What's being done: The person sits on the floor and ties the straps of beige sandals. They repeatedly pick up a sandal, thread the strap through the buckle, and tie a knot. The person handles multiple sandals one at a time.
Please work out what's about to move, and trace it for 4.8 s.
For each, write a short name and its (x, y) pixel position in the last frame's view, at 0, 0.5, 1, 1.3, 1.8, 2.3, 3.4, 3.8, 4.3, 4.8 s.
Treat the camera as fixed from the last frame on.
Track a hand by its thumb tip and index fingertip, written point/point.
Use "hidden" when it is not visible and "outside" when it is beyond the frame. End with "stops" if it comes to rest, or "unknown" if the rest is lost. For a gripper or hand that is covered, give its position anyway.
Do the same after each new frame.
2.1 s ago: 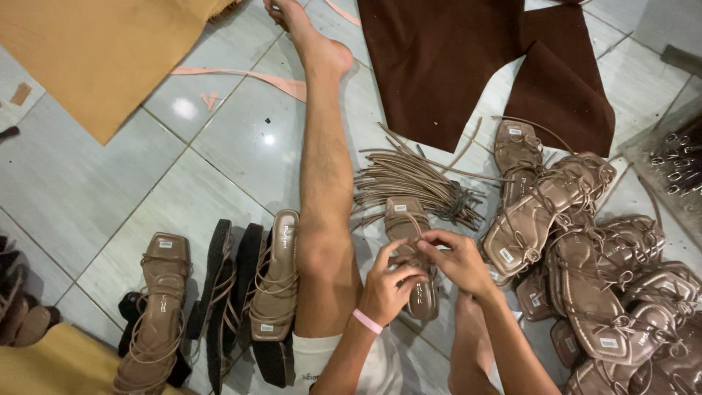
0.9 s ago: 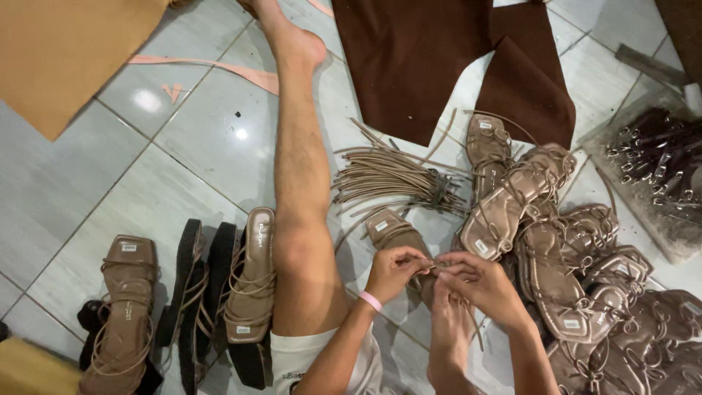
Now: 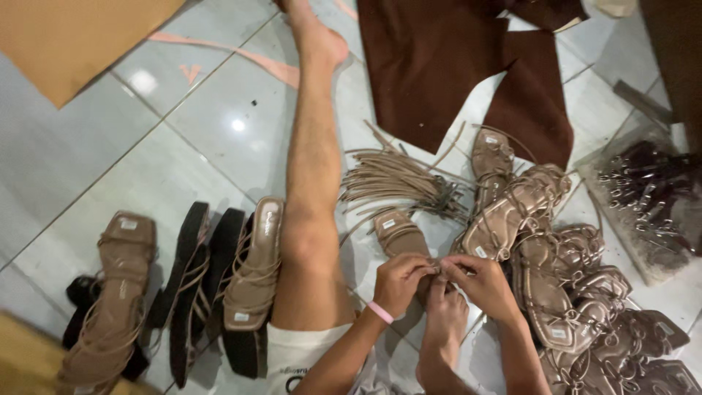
right hand: (446, 267)/(444, 263) (468, 317)/(463, 298) (435, 302)/(426, 294) (431, 308)/(424, 297) (426, 298)/(422, 295) (438, 275)/(439, 263) (462, 294)/(450, 280) (452, 286)/(449, 282) (446, 280)/(443, 280) (451, 284)/(448, 283)

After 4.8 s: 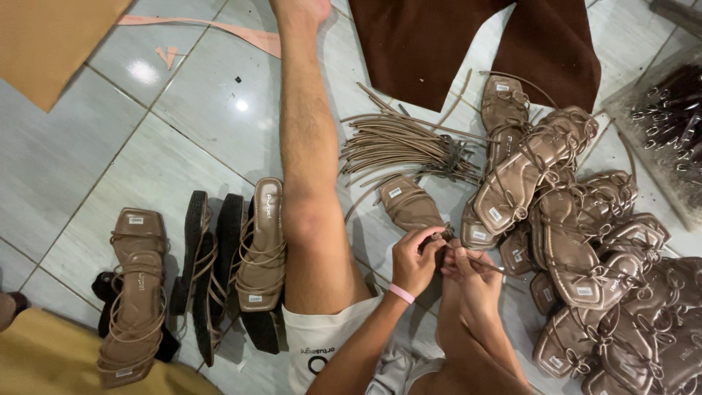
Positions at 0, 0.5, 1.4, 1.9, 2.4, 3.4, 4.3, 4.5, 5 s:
left hand: (438, 241)/(442, 228) (426, 237)/(424, 230) (429, 235)/(433, 231) (427, 230)/(427, 231) (431, 234)/(431, 234) (437, 247)/(425, 221) (437, 239)/(435, 224) (437, 236)/(438, 223) (440, 241)/(440, 227)
right hand: (461, 251)/(458, 250) (453, 249)/(451, 245) (464, 242)/(460, 240) (455, 243)/(456, 241) (468, 250)/(469, 249) (453, 247)/(450, 221) (455, 244)/(451, 234) (456, 241)/(451, 236) (462, 249)/(462, 239)

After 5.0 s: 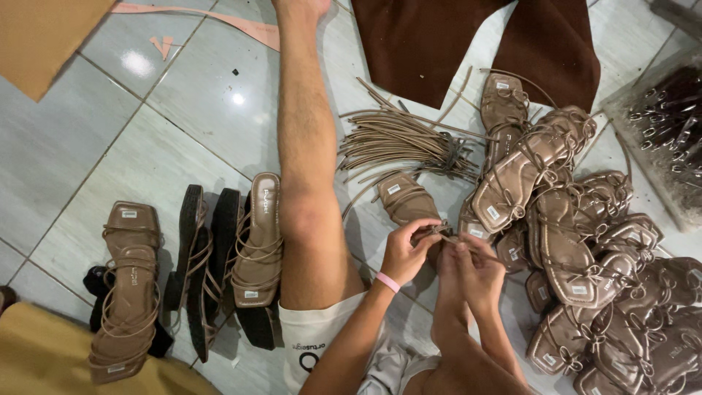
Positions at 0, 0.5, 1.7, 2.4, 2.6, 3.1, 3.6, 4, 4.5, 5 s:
beige strappy sandal: (417, 219) (417, 220) (417, 219) (418, 217) (419, 218) (407, 243) (442, 235) (435, 227) (430, 224) (431, 221)
left hand: (438, 237)/(439, 224) (439, 241)/(434, 223) (434, 234)/(429, 220) (425, 225)/(426, 213) (425, 225)/(433, 222) (408, 249)/(413, 238) (432, 255)/(432, 230) (438, 244)/(428, 228) (439, 237)/(423, 216) (444, 237)/(434, 214)
right hand: (461, 246)/(461, 236) (471, 234)/(475, 221) (455, 233)/(454, 219) (442, 247)/(441, 234) (429, 247)/(431, 234) (432, 268)/(422, 255) (459, 249)/(458, 253) (474, 246)/(468, 248) (460, 231)/(458, 216) (476, 237)/(477, 220)

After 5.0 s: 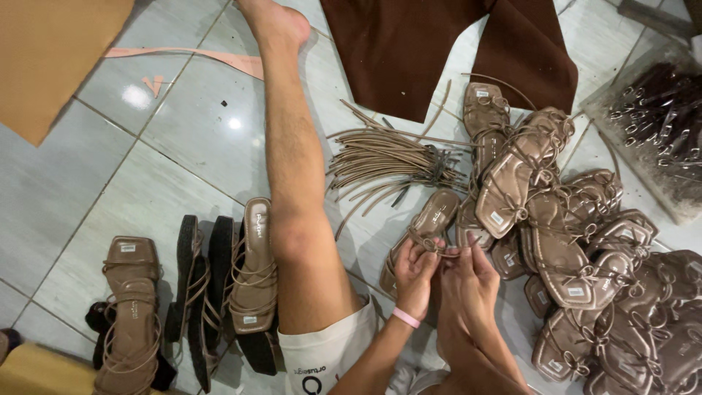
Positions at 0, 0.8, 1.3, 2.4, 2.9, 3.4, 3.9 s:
beige strappy sandal: (421, 239) (434, 244) (427, 247) (397, 247) (403, 250) stops
left hand: (434, 255)/(423, 232) (440, 256)/(426, 235) (436, 259)/(434, 247) (409, 262)/(408, 269) (419, 255)/(422, 237) (405, 255)/(403, 243) (411, 262)/(402, 251)
right hand: (466, 253)/(467, 235) (465, 267)/(466, 257) (455, 269)/(457, 258) (436, 266)/(434, 246) (434, 266)/(433, 255) (436, 256)/(429, 245) (434, 251)/(427, 241)

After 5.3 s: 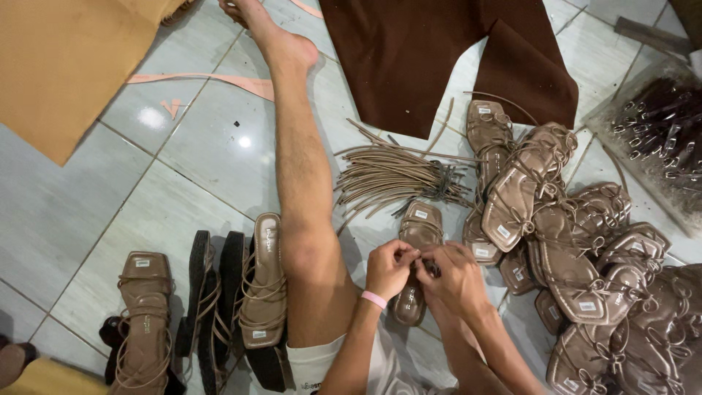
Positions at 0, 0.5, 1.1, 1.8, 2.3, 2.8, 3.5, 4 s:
left hand: (416, 251)/(412, 252) (409, 258)/(406, 232) (415, 268)/(413, 245) (400, 262)/(398, 256) (413, 280)/(423, 243) (427, 270)/(429, 261) (424, 266)/(428, 256) (423, 261)/(424, 254)
right hand: (419, 266)/(426, 256) (435, 263)/(445, 246) (438, 261)/(436, 249) (428, 270)/(431, 253) (438, 266)/(437, 255) (443, 263)/(444, 258) (489, 252)/(479, 251) (471, 283)/(464, 271)

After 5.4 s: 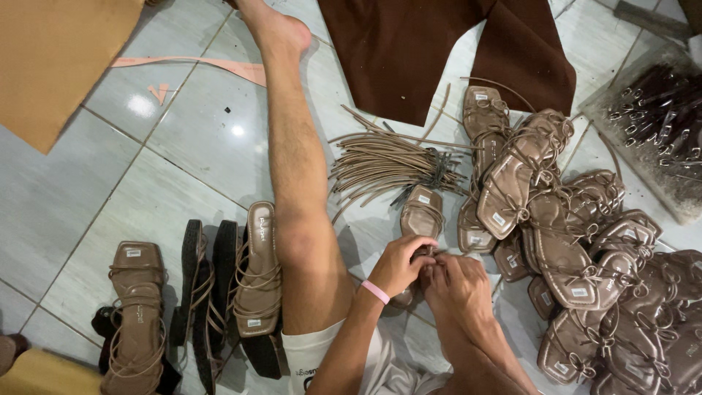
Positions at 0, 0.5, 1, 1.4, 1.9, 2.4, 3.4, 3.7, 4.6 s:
beige strappy sandal: (414, 246) (412, 246) (410, 248) (411, 248) (411, 249) (407, 252) (404, 257) stops
left hand: (430, 259)/(434, 242) (426, 258)/(429, 248) (431, 266)/(432, 252) (428, 260)/(429, 252) (421, 256)/(432, 253) (423, 259)/(425, 256) (425, 264)/(425, 259) (424, 266)/(424, 262) (416, 243)/(414, 240)
right hand: (435, 270)/(438, 262) (438, 294)/(432, 272) (444, 284)/(441, 271) (442, 292)/(438, 274) (458, 275)/(454, 261) (438, 270)/(439, 255) (435, 267)/(434, 261) (433, 270)/(428, 266) (431, 268)/(429, 257)

